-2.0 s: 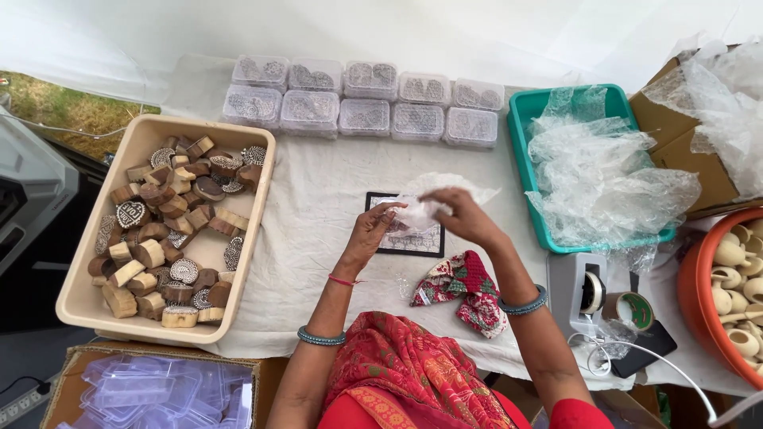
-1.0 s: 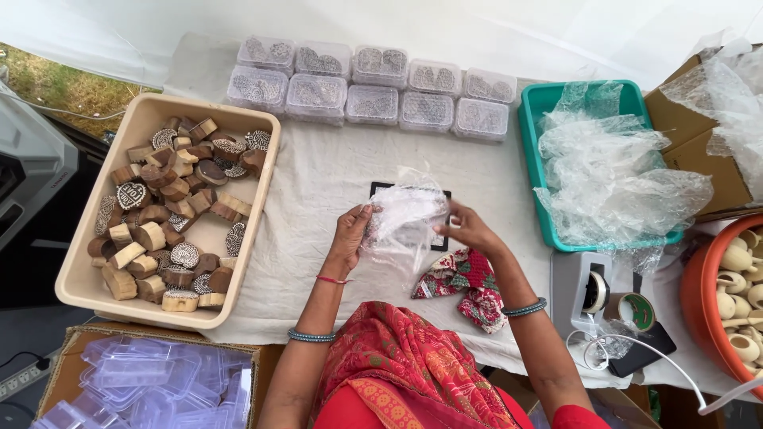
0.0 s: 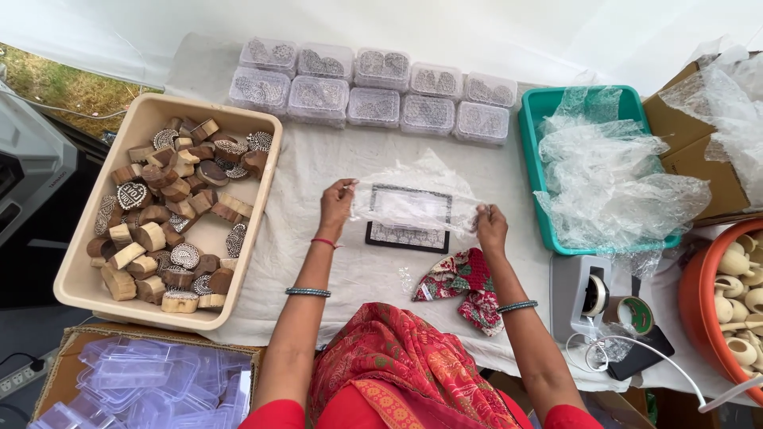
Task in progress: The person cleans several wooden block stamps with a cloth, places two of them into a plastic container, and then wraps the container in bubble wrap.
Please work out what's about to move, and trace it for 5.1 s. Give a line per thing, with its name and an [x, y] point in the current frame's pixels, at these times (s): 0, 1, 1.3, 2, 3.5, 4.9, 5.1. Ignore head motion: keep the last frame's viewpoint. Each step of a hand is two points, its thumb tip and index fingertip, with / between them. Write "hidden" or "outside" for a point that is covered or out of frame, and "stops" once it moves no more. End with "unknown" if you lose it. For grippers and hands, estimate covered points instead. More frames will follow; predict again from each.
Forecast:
clear bubble wrap sheet: [415, 203] [424, 262] [436, 265] [404, 214] [397, 208] [406, 223] [404, 224]
left hand: [355, 187]/[358, 181] [384, 273]/[403, 257] [404, 269]/[412, 272] [353, 218]/[356, 217] [392, 240]/[396, 191] [386, 210]/[375, 190] [389, 219]/[390, 194]
right hand: [481, 207]/[482, 210] [440, 285]/[443, 272] [442, 232]/[446, 214] [428, 251]/[436, 218] [398, 237]/[406, 189] [433, 212]/[440, 203] [424, 222]/[438, 188]

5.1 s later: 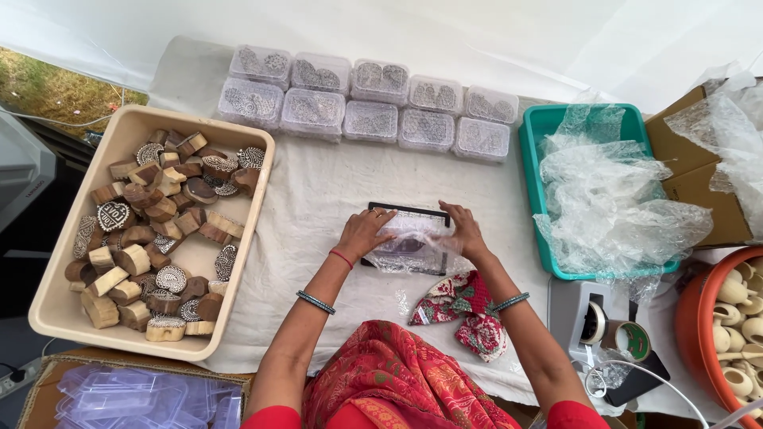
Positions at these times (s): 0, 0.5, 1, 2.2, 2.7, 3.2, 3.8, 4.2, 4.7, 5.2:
clear bubble wrap sheet: [408, 241] [406, 229] [403, 227] stops
clear plastic container holding two stamps: [407, 237] [406, 228] [403, 225] stops
left hand: [394, 236]/[395, 210] [384, 233]/[396, 222] [393, 231]/[396, 225] [397, 219]/[397, 217] [393, 222]/[395, 221] [397, 233]/[398, 227] [390, 240]/[396, 233] [387, 238]/[399, 224] [390, 242]/[396, 233] [392, 242]/[397, 237]
right hand: [428, 239]/[442, 204] [449, 233]/[444, 203] [418, 261]/[420, 243] [417, 232]/[419, 229] [435, 220]/[436, 221] [395, 255]/[395, 236] [423, 245]/[420, 231] [413, 243]/[412, 239] [412, 251]/[410, 240] [416, 260]/[420, 251]

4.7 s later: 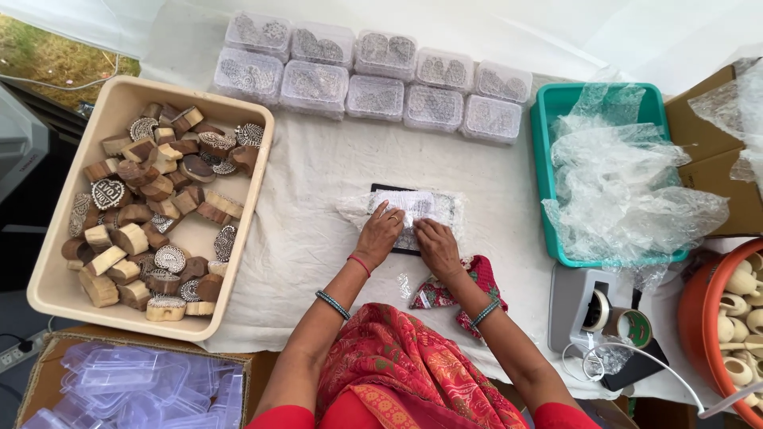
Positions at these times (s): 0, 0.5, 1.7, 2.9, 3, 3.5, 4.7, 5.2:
left hand: [395, 227]/[402, 218] [398, 227]/[403, 221] [397, 239]/[393, 221] [404, 229]/[407, 215] [408, 233]/[410, 223] [422, 245]/[429, 217] [417, 247]/[435, 218] [417, 251]/[436, 217]
right hand: [418, 237]/[416, 226] [422, 245]/[426, 236] [412, 229]/[414, 205] [440, 241]/[445, 218] [426, 248]/[428, 222] [449, 206]/[456, 183] [467, 221]/[470, 210] [438, 234]/[438, 219]

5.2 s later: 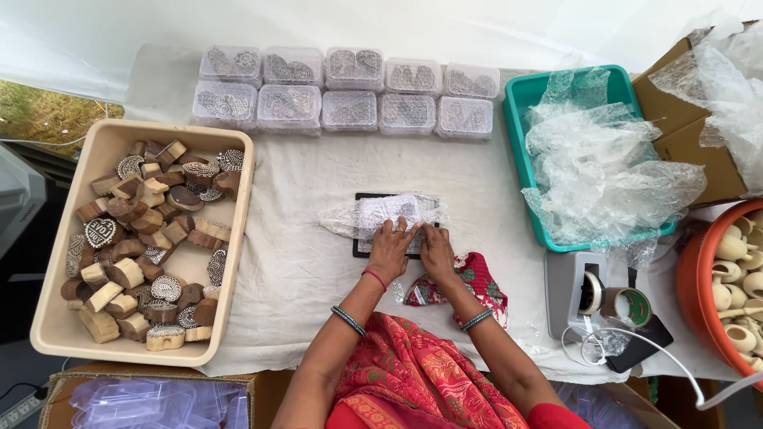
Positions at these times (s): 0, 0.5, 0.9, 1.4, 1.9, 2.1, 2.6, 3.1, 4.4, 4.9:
clear bubble wrap sheet: [386, 213] [385, 214] [383, 214] [378, 215] stops
left hand: [404, 258]/[419, 222] [402, 255]/[419, 224] [400, 245]/[419, 223] [399, 245]/[419, 223] [398, 256]/[411, 223] [398, 250]/[405, 215] [394, 247]/[405, 214] [390, 247]/[403, 219] [373, 255]/[368, 233] [380, 253]/[378, 228]
right hand: [423, 239]/[422, 224] [428, 220]/[460, 207] [430, 215]/[438, 205] [423, 209]/[427, 202] [419, 212]/[419, 201] [413, 224]/[408, 211] [403, 247]/[401, 225] [423, 217]/[415, 211] [411, 233]/[394, 213] [409, 238]/[381, 219]

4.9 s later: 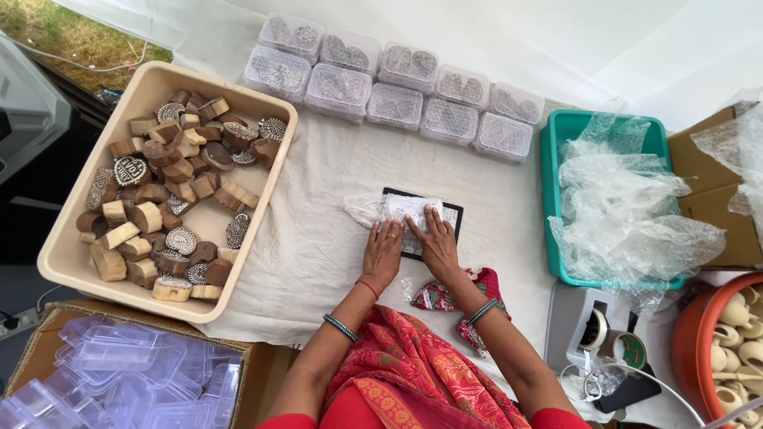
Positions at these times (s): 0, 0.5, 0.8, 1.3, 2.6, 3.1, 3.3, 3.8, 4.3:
left hand: [397, 247]/[401, 222] [367, 208]/[368, 222] [383, 202]/[374, 210] [370, 211]/[366, 200] [386, 217]/[388, 210] [401, 226]/[406, 218] [407, 233]/[409, 224] [365, 217]/[367, 202] [398, 222]/[402, 201]

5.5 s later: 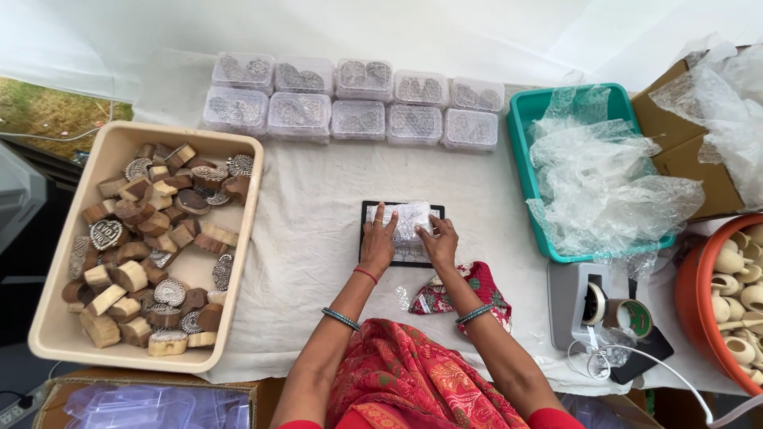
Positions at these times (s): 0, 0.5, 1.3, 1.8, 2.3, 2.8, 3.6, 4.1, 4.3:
left hand: [382, 240]/[397, 212] [392, 239]/[397, 218] [413, 252]/[401, 220] [429, 258]/[413, 227] [429, 257]/[414, 225] [424, 256]/[416, 230] stops
right hand: [416, 228]/[430, 215] [415, 235]/[414, 216] [409, 230]/[401, 216] [418, 230]/[402, 214] [418, 223]/[411, 209] [415, 223]/[412, 219] [415, 220]/[410, 211] [427, 245]/[417, 223] [427, 243]/[415, 224]

